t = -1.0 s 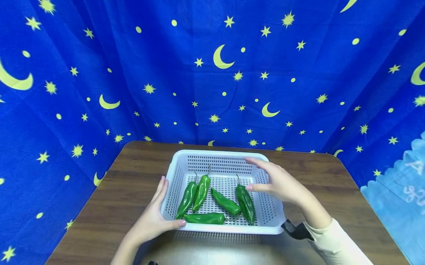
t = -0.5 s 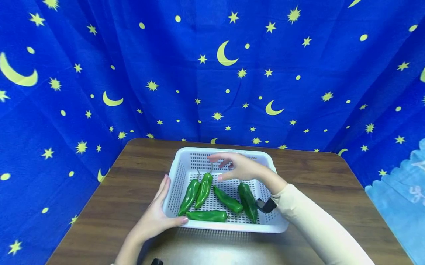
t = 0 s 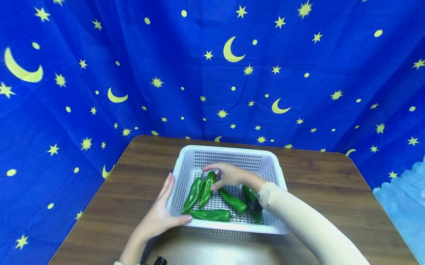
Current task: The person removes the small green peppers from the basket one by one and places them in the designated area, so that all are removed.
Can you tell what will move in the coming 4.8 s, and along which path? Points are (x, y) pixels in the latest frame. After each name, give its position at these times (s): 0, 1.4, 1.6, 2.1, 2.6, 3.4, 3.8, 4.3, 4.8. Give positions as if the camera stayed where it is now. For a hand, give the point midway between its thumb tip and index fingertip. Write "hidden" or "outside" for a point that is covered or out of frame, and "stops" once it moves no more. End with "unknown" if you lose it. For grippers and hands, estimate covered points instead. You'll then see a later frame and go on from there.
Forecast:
light green pepper: (208, 188) (219, 170) (225, 162) (254, 149) (272, 151) (289, 155) (307, 158) (313, 175) (311, 184)
right hand: (205, 181) (219, 169) (226, 161) (255, 148) (273, 151) (289, 155) (308, 158) (314, 174) (311, 183)

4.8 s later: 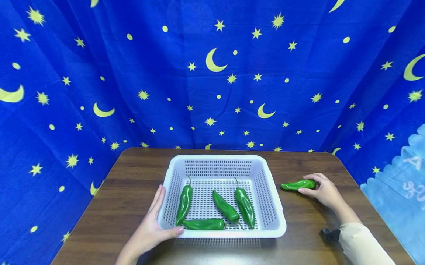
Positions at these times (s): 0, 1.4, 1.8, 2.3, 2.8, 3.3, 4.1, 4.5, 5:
green pepper: (185, 203) (185, 203) (185, 203) (185, 203) (183, 203) (184, 202) (192, 184) (210, 175) (242, 168)
right hand: (300, 184) (206, 166) (186, 183) (182, 197) (178, 199) (177, 198) (188, 179) (208, 169) (241, 160)

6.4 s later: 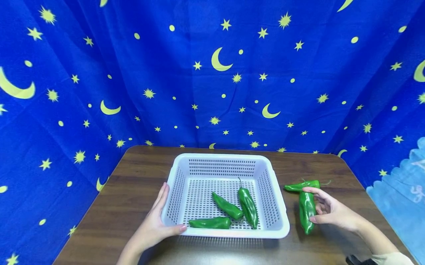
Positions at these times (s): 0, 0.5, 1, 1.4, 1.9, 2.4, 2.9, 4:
right hand: (307, 204) (306, 211) (309, 208) (310, 187) (264, 176) (245, 183) (241, 194) (241, 202)

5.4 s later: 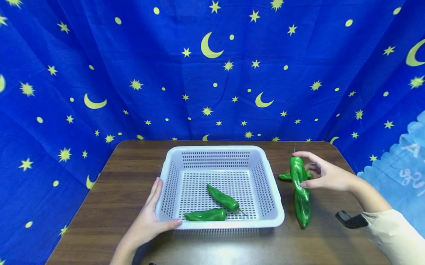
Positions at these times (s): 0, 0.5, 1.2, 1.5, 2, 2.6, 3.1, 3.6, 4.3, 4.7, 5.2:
green pepper: (299, 177) (321, 192) (317, 198) (313, 196) stops
green pepper: (223, 198) (223, 198) (223, 198) (223, 198) (223, 198) (223, 198) (223, 198) (223, 199) (221, 199) (224, 187) (242, 167)
right hand: (296, 170) (317, 184) (311, 191) (317, 181) (281, 155) (226, 164) (219, 186) (217, 199) (216, 203) (217, 190) (236, 166)

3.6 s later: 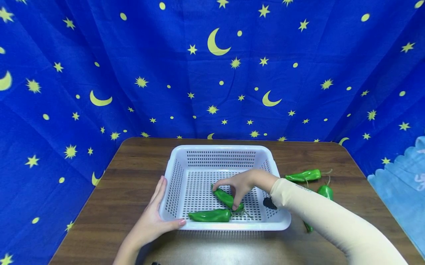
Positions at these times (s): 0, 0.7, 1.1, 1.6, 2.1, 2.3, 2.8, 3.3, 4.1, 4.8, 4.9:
green pepper: (227, 199) (226, 201) (229, 189) (249, 169) (288, 167) (294, 174) (290, 192) (289, 195) (295, 197) stops
right hand: (222, 200) (220, 204) (221, 190) (241, 167) (282, 163) (288, 169) (282, 186) (280, 186) (250, 162) (212, 199) (213, 202)

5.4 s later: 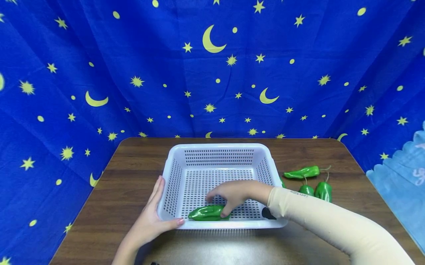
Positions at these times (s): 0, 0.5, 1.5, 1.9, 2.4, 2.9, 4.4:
green pepper: (209, 213) (209, 210) (231, 167) (235, 165) (249, 153) (282, 146) hidden
right hand: (212, 209) (216, 209) (236, 168) (238, 166) (252, 156) (283, 146) (244, 161)

